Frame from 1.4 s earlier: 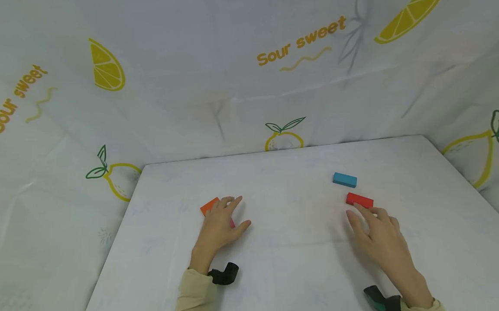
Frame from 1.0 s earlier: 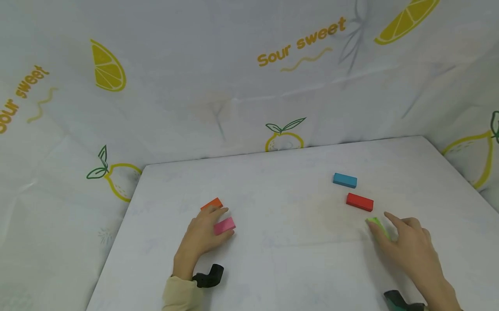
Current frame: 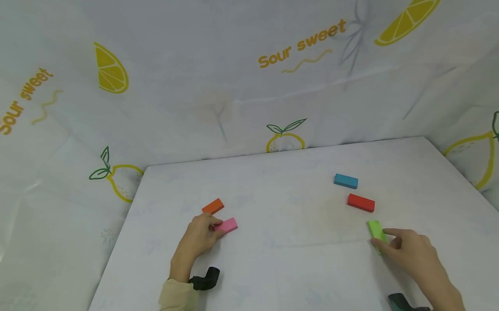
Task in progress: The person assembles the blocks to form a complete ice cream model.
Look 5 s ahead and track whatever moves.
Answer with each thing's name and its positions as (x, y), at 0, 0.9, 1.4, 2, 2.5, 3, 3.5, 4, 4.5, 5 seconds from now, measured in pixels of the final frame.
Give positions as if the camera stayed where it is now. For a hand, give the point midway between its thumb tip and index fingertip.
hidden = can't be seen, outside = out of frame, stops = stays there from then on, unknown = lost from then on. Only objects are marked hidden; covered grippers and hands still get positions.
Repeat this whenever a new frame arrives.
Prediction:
long light green block: (379, 238) (352, 241) (337, 243) (314, 246) (296, 250) (285, 250) stops
pink block: (225, 226) (228, 223) (232, 219) (243, 216) (256, 215) (268, 218) (277, 222) (280, 225) stops
left hand: (229, 230) (230, 226) (234, 221) (245, 217) (259, 216) (273, 218) (282, 222) (284, 225) (285, 228) (284, 230)
right hand: (387, 240) (356, 246) (343, 255) (319, 260) (302, 263) (291, 262) (291, 261) (291, 263) stops

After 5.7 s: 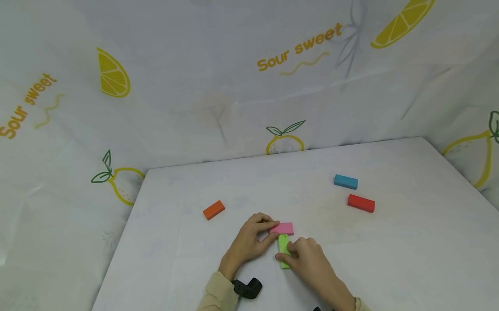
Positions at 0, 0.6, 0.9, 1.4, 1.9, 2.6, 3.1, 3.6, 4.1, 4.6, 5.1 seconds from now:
red block: (361, 203) (361, 203) (361, 203) (361, 203) (361, 203) (361, 203) (361, 203) (359, 202) (349, 204) (334, 208) (321, 211)
right hand: (288, 262) (287, 258) (290, 253) (317, 226) (339, 219) (365, 206) (374, 205) (372, 206) (361, 207) (344, 212) (330, 214)

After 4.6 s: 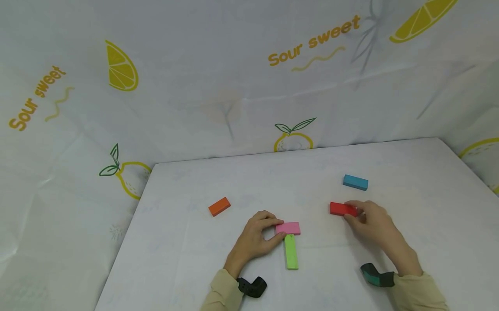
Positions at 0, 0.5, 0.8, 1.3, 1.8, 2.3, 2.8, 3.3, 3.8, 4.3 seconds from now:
red block: (343, 209) (330, 212) (324, 213) (317, 214) (313, 216) (311, 217) (309, 218) (307, 219) (302, 218) (300, 218)
right hand: (353, 213) (339, 216) (334, 216) (326, 218) (323, 219) (320, 221) (318, 221) (315, 221) (310, 222) (310, 219)

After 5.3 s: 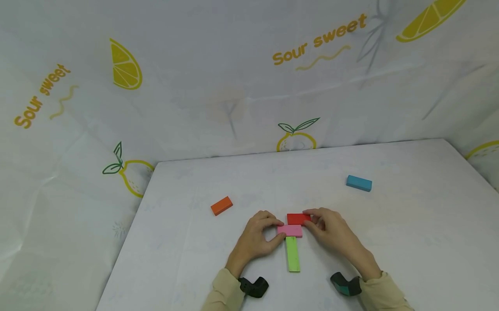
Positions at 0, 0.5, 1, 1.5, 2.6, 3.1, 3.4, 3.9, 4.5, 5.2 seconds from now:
red block: (299, 219) (295, 219) (294, 219) (291, 219) stops
left hand: (291, 232) (291, 232) (291, 232) (290, 229) (290, 228) (289, 225) (289, 225) (289, 224) (256, 207) (224, 205)

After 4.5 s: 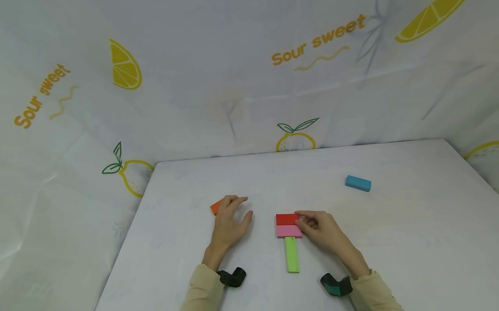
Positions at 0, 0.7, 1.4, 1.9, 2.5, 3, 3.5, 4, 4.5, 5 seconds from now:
orange block: (218, 206) (221, 206) (232, 203) (238, 201) (256, 206) (264, 208) (268, 210) (272, 210) (276, 210) (276, 209)
left hand: (255, 207) (223, 205) (235, 204) (242, 202) (260, 206) (269, 210) (272, 210) (276, 210) (281, 210) (276, 208)

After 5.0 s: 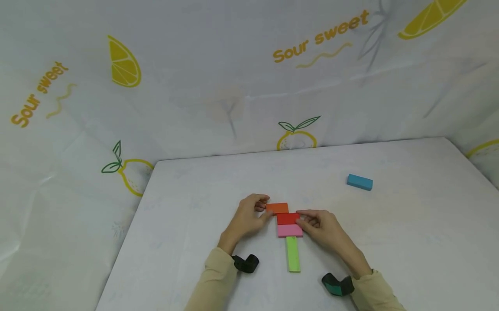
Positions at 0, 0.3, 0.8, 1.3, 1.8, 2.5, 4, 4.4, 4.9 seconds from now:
orange block: (277, 208) (277, 208) (279, 209) (283, 209) (283, 208) stops

